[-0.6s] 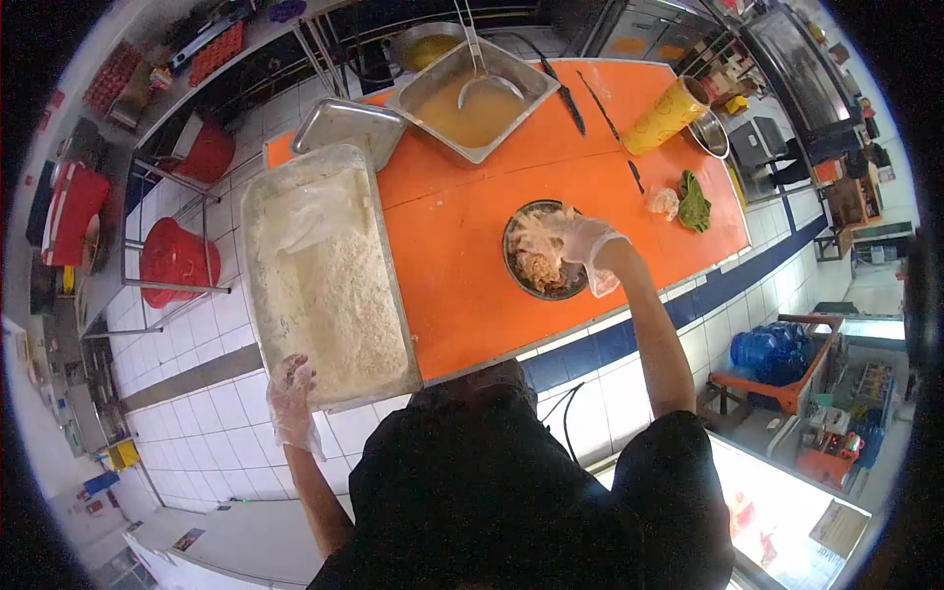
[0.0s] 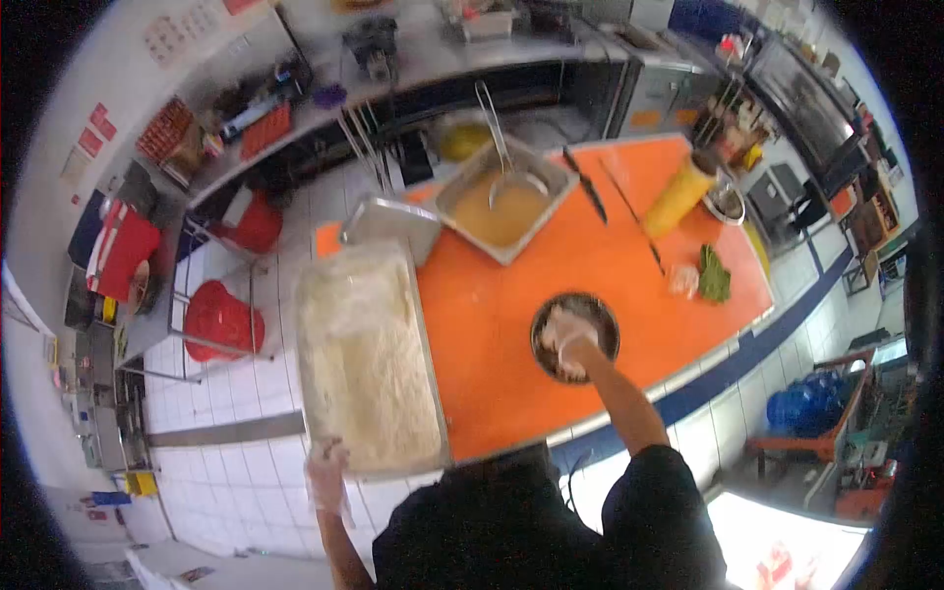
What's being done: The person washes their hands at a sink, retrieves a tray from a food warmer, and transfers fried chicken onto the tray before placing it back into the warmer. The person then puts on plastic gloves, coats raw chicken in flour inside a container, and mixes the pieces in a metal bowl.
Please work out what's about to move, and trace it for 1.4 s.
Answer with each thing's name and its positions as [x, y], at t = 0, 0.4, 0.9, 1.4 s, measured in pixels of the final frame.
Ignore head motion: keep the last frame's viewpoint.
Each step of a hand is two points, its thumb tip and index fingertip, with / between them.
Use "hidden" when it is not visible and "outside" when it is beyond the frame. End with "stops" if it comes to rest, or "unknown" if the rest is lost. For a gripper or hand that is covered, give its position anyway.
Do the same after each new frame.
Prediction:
right hand: [566, 359]/[556, 336] [585, 336]/[562, 321] [574, 327]/[568, 307] [570, 310]/[569, 294]

